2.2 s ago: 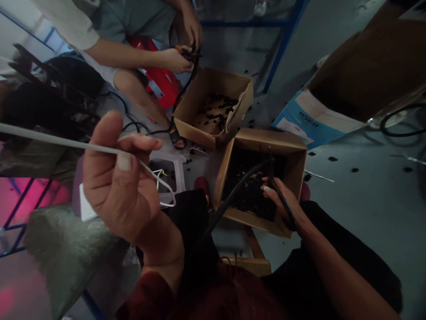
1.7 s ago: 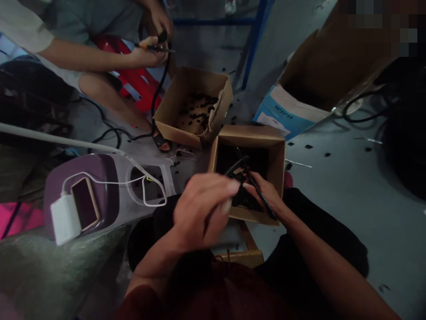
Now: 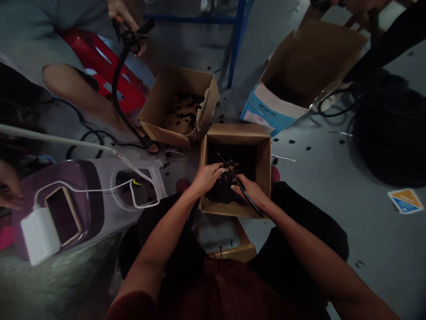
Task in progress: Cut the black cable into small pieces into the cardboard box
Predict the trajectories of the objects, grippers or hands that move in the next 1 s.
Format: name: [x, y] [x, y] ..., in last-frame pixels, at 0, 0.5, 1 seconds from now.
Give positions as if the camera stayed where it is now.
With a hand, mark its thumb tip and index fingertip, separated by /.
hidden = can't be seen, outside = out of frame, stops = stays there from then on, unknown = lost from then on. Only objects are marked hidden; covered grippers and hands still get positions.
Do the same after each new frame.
thick black cable: [195, 208] [191, 218] [190, 222]

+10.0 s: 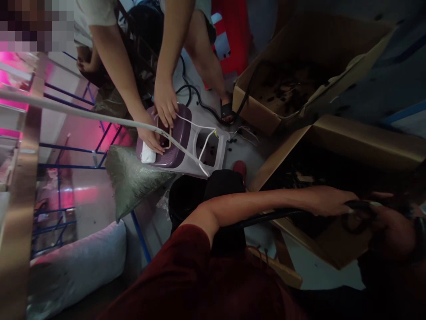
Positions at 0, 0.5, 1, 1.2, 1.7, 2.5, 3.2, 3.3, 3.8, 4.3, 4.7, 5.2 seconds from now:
large black scissors: hidden hidden outside [395, 203] [364, 211] [365, 210] [357, 212] [355, 212] [345, 213] [407, 205] outside outside
thick black cable: [280, 214] [276, 208] [273, 202] [283, 193] [288, 189] [288, 196] [286, 197] [285, 198] [277, 198] [297, 212] [308, 216] [304, 203]

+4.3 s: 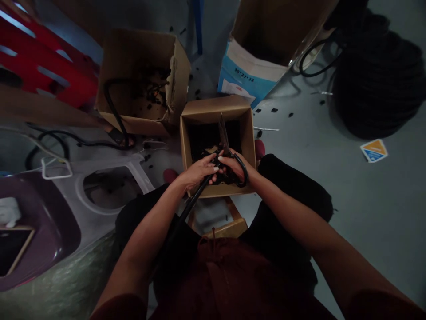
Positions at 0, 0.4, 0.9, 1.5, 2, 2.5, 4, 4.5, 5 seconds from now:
large black scissors: [228, 151] [238, 141] [233, 144] [219, 164] [221, 169] [223, 171] [222, 170] [223, 165] [227, 149]
thick black cable: [193, 199] [198, 197] [188, 192] [175, 195] [177, 196] [178, 198] [179, 198] [180, 197] [185, 197]
left hand: [220, 169]/[218, 154] [222, 171]/[224, 167] [206, 158]/[209, 161] [194, 157]/[197, 160] [198, 158]/[202, 157] [205, 161]/[208, 165] [204, 161]/[203, 169] [206, 159]/[206, 165] [213, 165]/[214, 165]
right hand: [219, 157]/[220, 156] [226, 148]/[229, 143] [223, 151]/[225, 147] [213, 171]/[215, 169] [214, 177]/[215, 169] [216, 178]/[217, 171] [222, 176]/[222, 175] [222, 171]/[223, 171] [218, 163]/[219, 153]

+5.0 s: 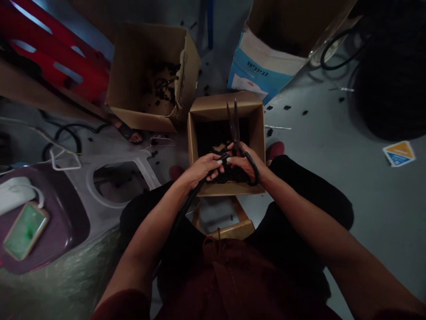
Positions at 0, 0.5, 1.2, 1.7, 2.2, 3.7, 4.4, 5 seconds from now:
large black scissors: [238, 146] [246, 140] [241, 141] [231, 155] [230, 159] [237, 202] stops
thick black cable: [192, 194] [196, 194] [190, 202] [184, 194] [190, 189] [195, 231] [196, 226] [198, 218]
left hand: [224, 162]/[224, 162] [226, 172]/[226, 157] [221, 164]/[225, 161] [200, 141]/[203, 142] [210, 144]/[210, 147] [219, 203]/[220, 189] [218, 199]/[219, 190] [214, 200]/[218, 191]
right hand: [228, 160]/[230, 149] [235, 153]/[236, 144] [232, 154]/[233, 145] [226, 165]/[228, 156] [224, 168]/[227, 159] [235, 211]/[233, 205] [235, 212]/[234, 208] [231, 208]/[233, 203]

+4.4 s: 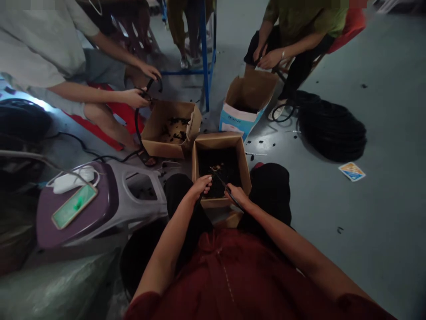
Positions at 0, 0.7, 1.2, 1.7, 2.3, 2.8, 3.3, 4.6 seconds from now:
large black scissors: [226, 187] [226, 184] [234, 177] [234, 179] [236, 187] [230, 194] stops
thick black cable: [198, 201] [200, 193] [220, 194] [216, 208] [205, 207] stops
left hand: [213, 178]/[214, 177] [210, 178]/[213, 175] [224, 193]/[225, 186] [228, 196]/[229, 199] [216, 184]/[218, 182] [218, 185]/[219, 183] [220, 188]/[222, 186] [222, 188]/[221, 193]
right hand: [226, 193]/[225, 192] [222, 188]/[224, 188] [226, 184]/[228, 181] [227, 186]/[229, 181] [231, 195]/[233, 190] [228, 204]/[229, 198] [228, 203]/[229, 196] [232, 201]/[232, 199]

